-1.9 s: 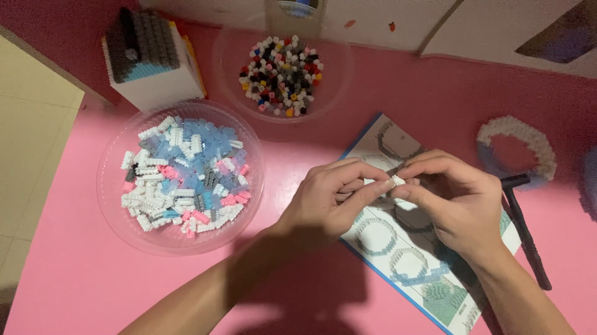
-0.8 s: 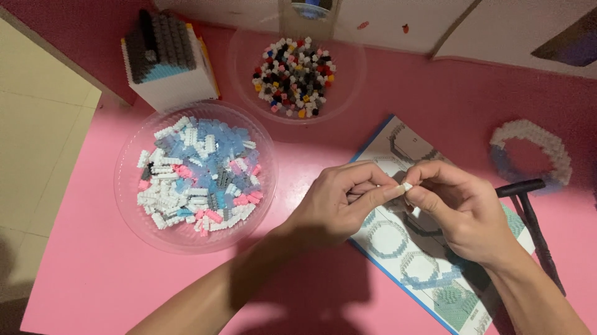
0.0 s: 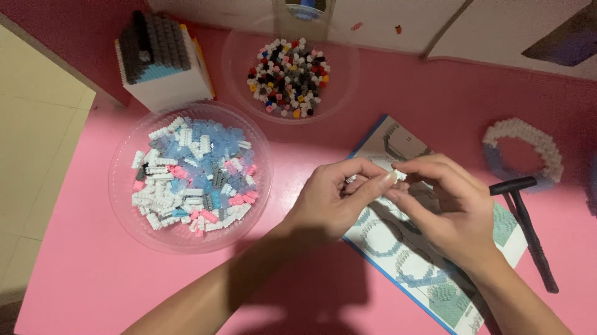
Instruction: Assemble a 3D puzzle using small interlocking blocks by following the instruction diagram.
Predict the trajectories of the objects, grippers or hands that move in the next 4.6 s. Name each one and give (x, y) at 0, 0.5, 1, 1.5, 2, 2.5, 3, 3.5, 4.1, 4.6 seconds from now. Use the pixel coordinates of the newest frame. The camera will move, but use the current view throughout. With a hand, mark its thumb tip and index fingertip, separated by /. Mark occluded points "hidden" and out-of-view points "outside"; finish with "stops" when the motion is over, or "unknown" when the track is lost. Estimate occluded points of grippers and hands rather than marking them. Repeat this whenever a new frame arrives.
white interlocking block assembly: (398, 175) (402, 180) (395, 187) (388, 194) (387, 202) (411, 189) (423, 165) hidden hidden hidden
small white block: (351, 179) (354, 179) (364, 186) (375, 195) (373, 197) hidden hidden hidden (375, 172) (380, 171)
left hand: (390, 179)/(397, 187) (384, 171)/(394, 180) (384, 179)/(389, 152) (379, 170)/(387, 139) (381, 165)/(410, 157) (394, 187)/(403, 184) (382, 174)/(382, 178) (376, 182)/(380, 179) (372, 174)/(375, 169) (377, 177)/(382, 172)
right hand: (388, 193)/(399, 171) (398, 183)/(399, 174) (436, 174)/(434, 193) (381, 200)/(387, 182) (382, 204)/(384, 192) (400, 188)/(401, 181) (416, 169)/(416, 154) (394, 195)/(385, 173) (390, 197)/(379, 166) (392, 191)/(395, 177)

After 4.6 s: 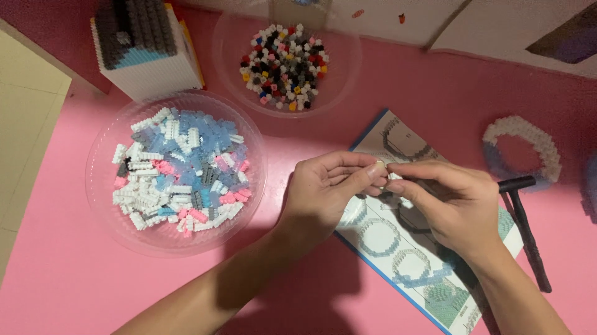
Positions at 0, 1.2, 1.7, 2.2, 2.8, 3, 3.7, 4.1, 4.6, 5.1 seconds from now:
small white block: (381, 165) (389, 172) (388, 173) (386, 177) (387, 180) (386, 180) (385, 181) hidden hidden hidden
left hand: (377, 171)/(382, 166) (388, 177)/(390, 172) (381, 176)/(387, 172) (382, 173)/(390, 169) (383, 176)/(388, 174) (382, 176)/(387, 174) (381, 176)/(386, 174) (382, 170)/(389, 167) (385, 171)/(396, 172) (384, 169)/(393, 176)
right hand: (392, 186)/(395, 171) (407, 181)/(408, 169) (400, 181)/(399, 172) (411, 175)/(405, 170) (404, 180)/(399, 172) (401, 179)/(398, 173) (396, 182)/(394, 177) (394, 173)/(395, 171) (395, 170)/(399, 171) (396, 169)/(400, 168)

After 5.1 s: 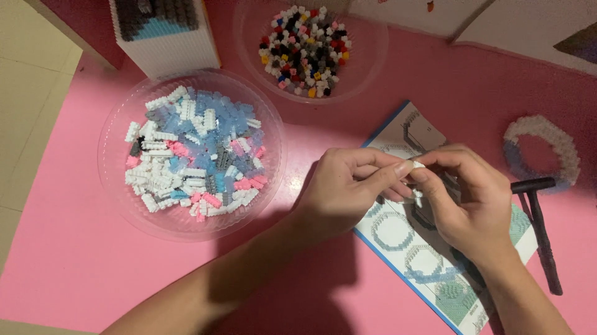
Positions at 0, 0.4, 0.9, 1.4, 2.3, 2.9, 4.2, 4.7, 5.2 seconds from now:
white interlocking block assembly: (418, 166) (421, 165) (430, 188) (429, 177) (442, 164) (453, 154) (424, 181) stops
long white block: hidden hidden hidden hidden (203, 110) (474, 207) (410, 180) (410, 183) (405, 183)
left hand: (407, 168)/(415, 175) (412, 163)/(417, 169) (426, 192)/(424, 183) (211, 140)/(188, 152) (201, 117)/(190, 116) (478, 232)/(465, 210) (407, 176)/(416, 184) (408, 177)/(416, 189) (405, 179)/(415, 191)
right hand: (416, 168)/(420, 167) (407, 173)/(425, 155) (423, 190)/(424, 180) (433, 181)/(431, 175) (442, 172)/(442, 166) (453, 161)/(456, 151) (426, 185)/(423, 178) (423, 186)/(423, 176) (417, 184)/(419, 178)

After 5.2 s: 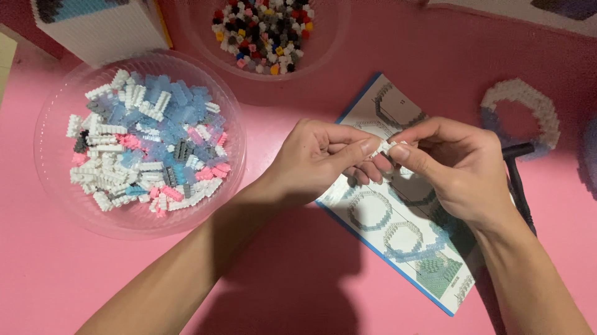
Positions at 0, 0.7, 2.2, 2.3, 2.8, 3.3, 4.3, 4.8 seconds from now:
white interlocking block assembly: (396, 145) (392, 147) (389, 146) (388, 146) (389, 147) (387, 147) (391, 141) (405, 136)
left hand: (377, 144)/(390, 156) (379, 138)/(389, 151) (377, 141)/(385, 155) (377, 140)/(387, 153) (377, 139)/(387, 150) (375, 142)/(386, 152) (376, 137)/(384, 150) (385, 145)/(399, 145)
right hand: (393, 150)/(395, 144) (395, 153)/(395, 143) (390, 151)/(393, 142) (389, 150)/(393, 141) (392, 151)/(394, 142) (390, 149)/(392, 141) (382, 157)/(390, 129) (410, 142)/(409, 138)

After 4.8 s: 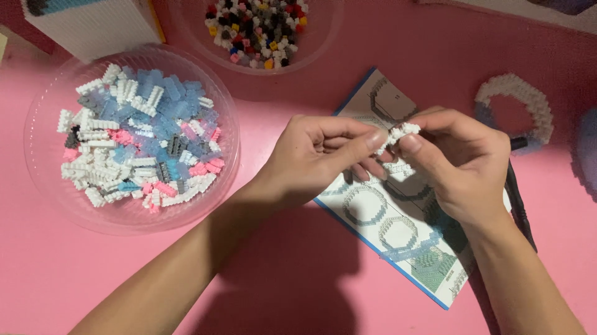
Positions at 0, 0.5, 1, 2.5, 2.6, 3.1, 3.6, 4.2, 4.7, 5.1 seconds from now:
white interlocking block assembly: (400, 132) (390, 128) (380, 141) (374, 147) (373, 147) (374, 147) (380, 140) (376, 145) (377, 140) (377, 139)
left hand: (380, 141)/(395, 140) (378, 143)/(379, 138) (369, 144)/(374, 143) (368, 143)/(375, 139) (367, 144)/(373, 142) (370, 144)/(377, 141) (368, 145)/(375, 142) (371, 151)/(374, 143) (367, 146)/(375, 138) (368, 147)/(376, 138)
right hand: (406, 138)/(405, 133) (394, 134)/(404, 118) (392, 131)/(389, 126) (389, 140)/(384, 131) (388, 140)/(385, 132) (385, 141)/(386, 131) (441, 113)/(440, 105) (403, 138)/(384, 132) (401, 142)/(381, 136) (401, 143)/(379, 137)

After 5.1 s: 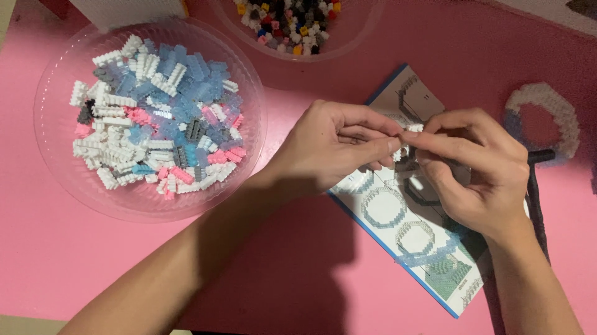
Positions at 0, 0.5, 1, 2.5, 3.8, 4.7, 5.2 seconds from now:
white interlocking block assembly: (407, 138) (409, 134) (402, 142) (410, 142) (424, 150) stops
left hand: (399, 145)/(405, 137) (397, 152)/(406, 133) (400, 151)/(405, 131) (403, 145)/(408, 133) (408, 147)/(409, 132) (156, 146)/(137, 144) (303, 40)/(311, 42)
right hand: (430, 144)/(409, 135) (431, 145)/(410, 144) (404, 151)/(423, 120) (407, 151)/(423, 123) (405, 158)/(417, 143) (410, 158)/(422, 154) (413, 156)/(424, 153)

